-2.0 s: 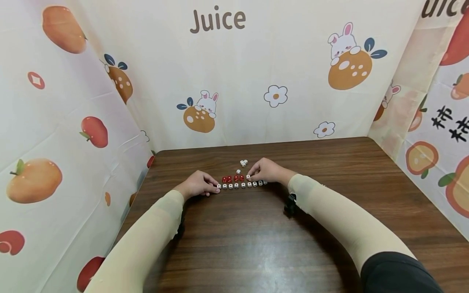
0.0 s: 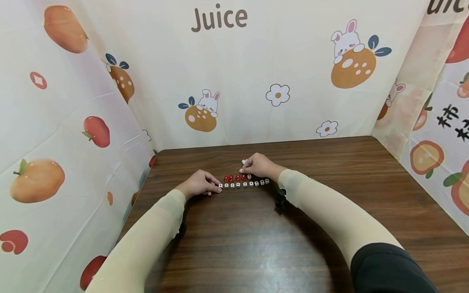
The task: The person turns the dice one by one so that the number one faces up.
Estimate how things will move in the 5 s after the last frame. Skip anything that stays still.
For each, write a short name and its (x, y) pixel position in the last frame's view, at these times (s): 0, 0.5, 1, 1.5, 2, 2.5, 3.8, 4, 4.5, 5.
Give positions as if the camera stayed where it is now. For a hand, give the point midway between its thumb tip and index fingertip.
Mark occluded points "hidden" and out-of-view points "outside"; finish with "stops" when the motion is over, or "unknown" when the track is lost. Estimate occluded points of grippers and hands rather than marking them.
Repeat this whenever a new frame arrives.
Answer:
small white die: (241, 171) (242, 171) (241, 171) (247, 169) (255, 170) (254, 176) stops
right hand: (242, 172) (242, 172) (241, 173) (247, 171) (254, 174) (255, 178) (249, 169) (247, 166) stops

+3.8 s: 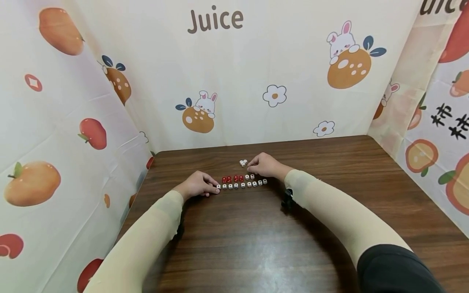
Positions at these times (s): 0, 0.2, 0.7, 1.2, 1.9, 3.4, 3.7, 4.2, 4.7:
small white die: (243, 164) (243, 164) (244, 165) (243, 164) (244, 164) (244, 165) (245, 165) (254, 165) (257, 172)
right hand: (247, 170) (245, 167) (243, 167) (243, 166) (245, 166) (244, 170) (245, 169) (254, 169) (258, 175)

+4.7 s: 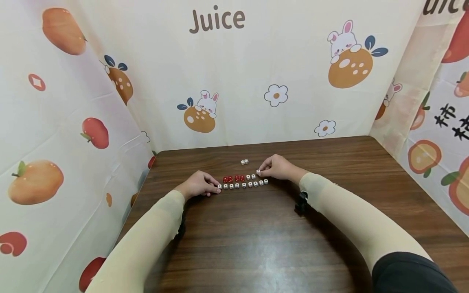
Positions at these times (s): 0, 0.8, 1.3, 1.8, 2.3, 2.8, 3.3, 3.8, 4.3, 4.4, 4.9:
right hand: (259, 175) (261, 178) (260, 177) (260, 176) (257, 168) (249, 161) (246, 161) (248, 164) (250, 165) (250, 165) (247, 167)

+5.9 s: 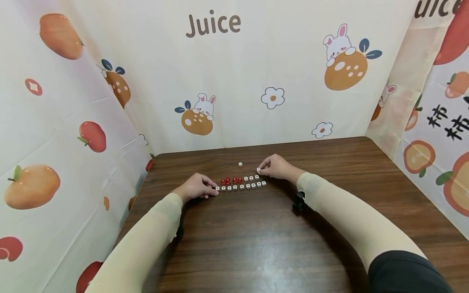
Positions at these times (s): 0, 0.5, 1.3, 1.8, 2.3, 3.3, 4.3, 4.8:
left hand: (217, 193) (218, 192) (217, 190) (221, 171) (238, 162) (236, 167) stops

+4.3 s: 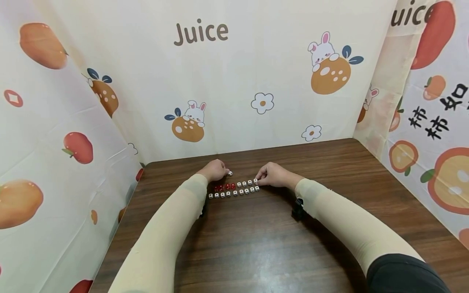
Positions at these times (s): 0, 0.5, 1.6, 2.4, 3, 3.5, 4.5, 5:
small white die: (230, 173) (232, 173) (230, 175) (230, 174) (225, 170) (210, 174) (208, 186) (210, 188)
left hand: (225, 174) (225, 174) (228, 178) (230, 178) (225, 173) (210, 178) (207, 190) (208, 192)

